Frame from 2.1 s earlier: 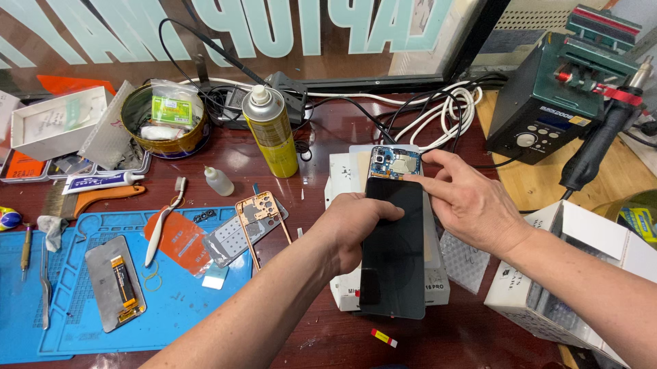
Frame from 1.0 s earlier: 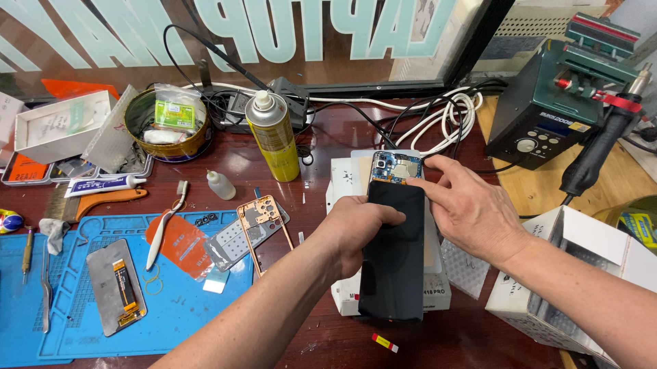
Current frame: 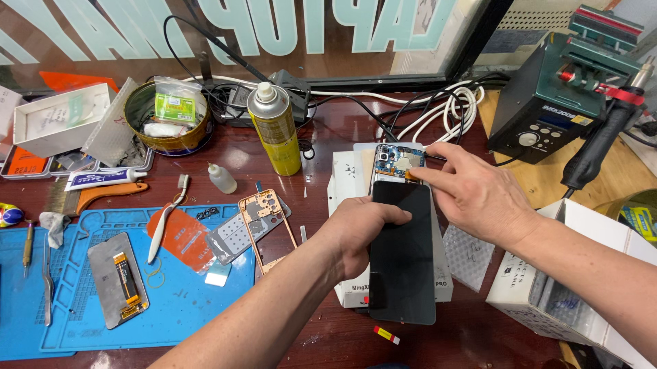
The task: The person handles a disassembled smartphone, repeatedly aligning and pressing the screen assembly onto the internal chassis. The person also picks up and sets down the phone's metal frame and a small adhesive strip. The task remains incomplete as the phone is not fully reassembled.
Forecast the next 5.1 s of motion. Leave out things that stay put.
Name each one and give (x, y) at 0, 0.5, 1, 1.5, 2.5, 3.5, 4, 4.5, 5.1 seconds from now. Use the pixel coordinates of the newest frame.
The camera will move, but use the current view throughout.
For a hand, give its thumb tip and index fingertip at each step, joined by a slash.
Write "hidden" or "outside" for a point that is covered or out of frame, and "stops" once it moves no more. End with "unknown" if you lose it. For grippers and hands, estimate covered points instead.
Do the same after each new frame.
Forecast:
right hand: (438, 188)/(417, 172) (439, 190)/(415, 176) (437, 192)/(414, 177) (433, 188)/(410, 172) (413, 171)/(420, 147) (414, 171)/(419, 149) (412, 173)/(420, 143) (410, 174)/(412, 145) (437, 180)/(423, 167)

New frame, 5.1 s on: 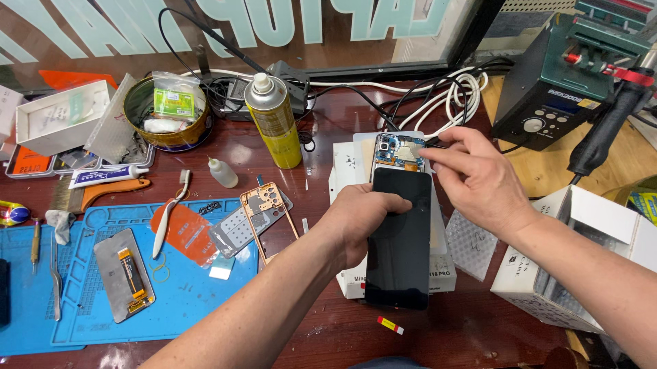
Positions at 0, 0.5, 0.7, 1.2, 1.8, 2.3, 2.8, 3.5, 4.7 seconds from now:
right hand: (438, 169)/(424, 156) (440, 180)/(414, 165) (438, 179)/(412, 164) (437, 181)/(412, 164) (442, 181)/(420, 164) (441, 179)/(419, 163) (414, 175)/(393, 161) (434, 173)/(393, 162) (428, 172)/(397, 156)

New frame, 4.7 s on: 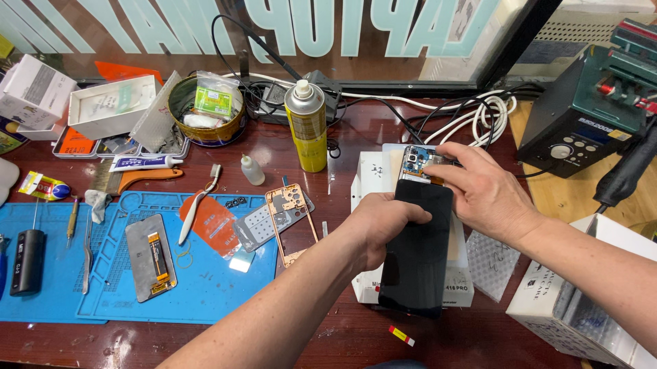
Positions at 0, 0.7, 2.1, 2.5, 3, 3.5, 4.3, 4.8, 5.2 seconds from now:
black phone screen assembly: (417, 247) (417, 248) (417, 248) (418, 248) (427, 239) (431, 223) (440, 209) (441, 218) (433, 210)
phone chassis with blue circuit board: (425, 189) (425, 188) (427, 187) (424, 187) (429, 185) (435, 186) (412, 183) (412, 183) (423, 184)
left hand: (428, 216)/(430, 212) (427, 216)/(431, 212) (427, 216)/(429, 214) (427, 218)/(430, 214) (428, 206)/(436, 198) (434, 190)/(425, 187) (391, 205)/(394, 205) (387, 203)/(391, 203) (448, 251)/(411, 158)
right hand: (456, 185)/(427, 168) (449, 186)/(432, 168) (443, 185)/(424, 170) (444, 185)/(422, 167) (472, 158)/(463, 147) (452, 186)/(441, 185) (478, 170)/(469, 175) (473, 178)/(464, 180) (459, 188)/(449, 188)

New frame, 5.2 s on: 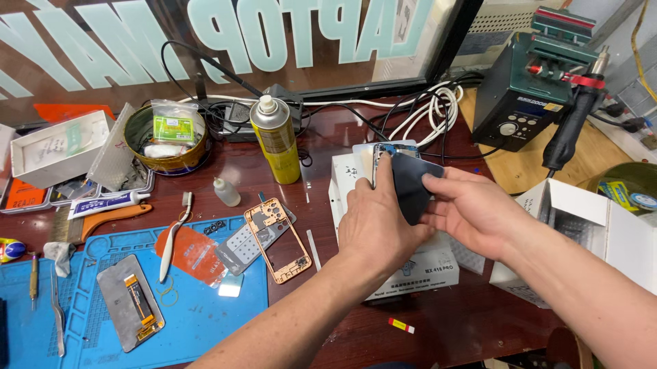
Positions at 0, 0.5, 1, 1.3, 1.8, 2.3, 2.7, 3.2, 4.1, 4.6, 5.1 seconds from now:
black phone screen assembly: (409, 200) (411, 207) (413, 206) (396, 203) (215, 280) (183, 307) (186, 307) (191, 297) (188, 297) stops
phone chassis with blue circuit board: (395, 177) (408, 178) (411, 177) (398, 166) (213, 242) (183, 276) (186, 275) (195, 267) stops
grey phone back cover: (255, 239) (255, 239) (255, 239) (255, 239) (255, 239) (242, 247) (249, 242) (264, 234) stops
left hand: (429, 235)/(380, 155) (429, 226)/(380, 153) (426, 223)/(383, 166) (413, 217)/(364, 165) (236, 286)/(177, 251) (200, 315)/(159, 284) (205, 322)/(160, 277) (203, 317)/(166, 270) (206, 323)/(164, 276) (208, 323)/(164, 276) (200, 323)/(160, 277)
right hand: (428, 176)/(419, 177) (426, 192)/(422, 182) (423, 196)/(418, 191) (423, 197)/(422, 188) (345, 180)/(341, 183) (237, 283)/(233, 243) (225, 287)/(221, 245) (286, 241)/(294, 211) (296, 244)/(299, 240) (295, 248)/(299, 246) (285, 243)/(291, 241)

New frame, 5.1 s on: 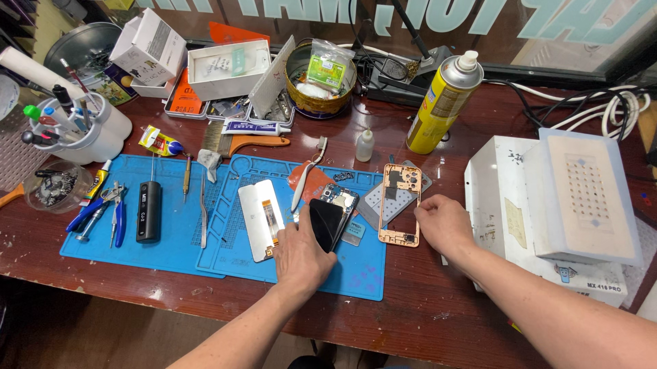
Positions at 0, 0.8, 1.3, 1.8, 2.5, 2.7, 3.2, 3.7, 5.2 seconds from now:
black phone screen assembly: (320, 231) (344, 223) (375, 207) (487, 184) (582, 208) (611, 212) (619, 210) (625, 213) (607, 224)
phone chassis with blue circuit board: (335, 207) (365, 196) (404, 178) (527, 159) (563, 167) (557, 169) (567, 169) (596, 171) (595, 167)
rose-gold phone frame: (400, 205) (400, 205) (400, 205) (400, 205) (400, 205) (400, 205) (400, 205) (400, 205) (472, 179)
left hand: (330, 259)/(301, 206) (340, 254)/(329, 188) (361, 241)/(361, 169) (487, 229)/(479, 128) outside/(609, 159) outside/(609, 165) outside/(625, 148) outside/(624, 151) (498, 180)/(485, 190)
right hand: (417, 211)/(420, 211) (372, 193)/(374, 184) (403, 175)/(410, 161) (597, 140)/(563, 135) (619, 143)/(610, 144) (613, 143)/(605, 145) (627, 151)/(615, 149) outside (531, 190)/(518, 159)

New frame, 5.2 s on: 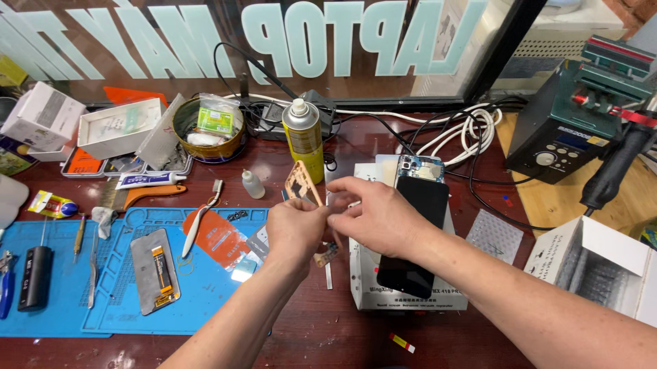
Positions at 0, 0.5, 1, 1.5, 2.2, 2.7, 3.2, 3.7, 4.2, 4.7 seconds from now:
rose-gold phone frame: (310, 210) (304, 193) (303, 213) (311, 225) (306, 230) (298, 243) (277, 253) (249, 257) (239, 262) (241, 259)
grey phone back cover: (269, 239) (269, 239) (269, 239) (269, 239) (269, 239) (269, 239) (269, 239) (283, 226) stops
left hand: (329, 209)/(322, 219) (233, 165)/(247, 176) (228, 180)/(262, 185) (251, 179)/(282, 189) (254, 188)/(281, 191) (243, 193)/(269, 200) (240, 203)/(269, 213) (199, 223)/(231, 233) (190, 227)/(221, 235) (194, 225)/(225, 233)
right hand: (334, 218)/(328, 191) (332, 207)/(321, 194) (317, 219)/(310, 214) (300, 207)/(293, 195) (288, 216)/(281, 191) (295, 222)/(281, 197) (288, 227)/(275, 208) (299, 233)/(299, 229) (294, 229)/(289, 228) (286, 230)/(288, 217)

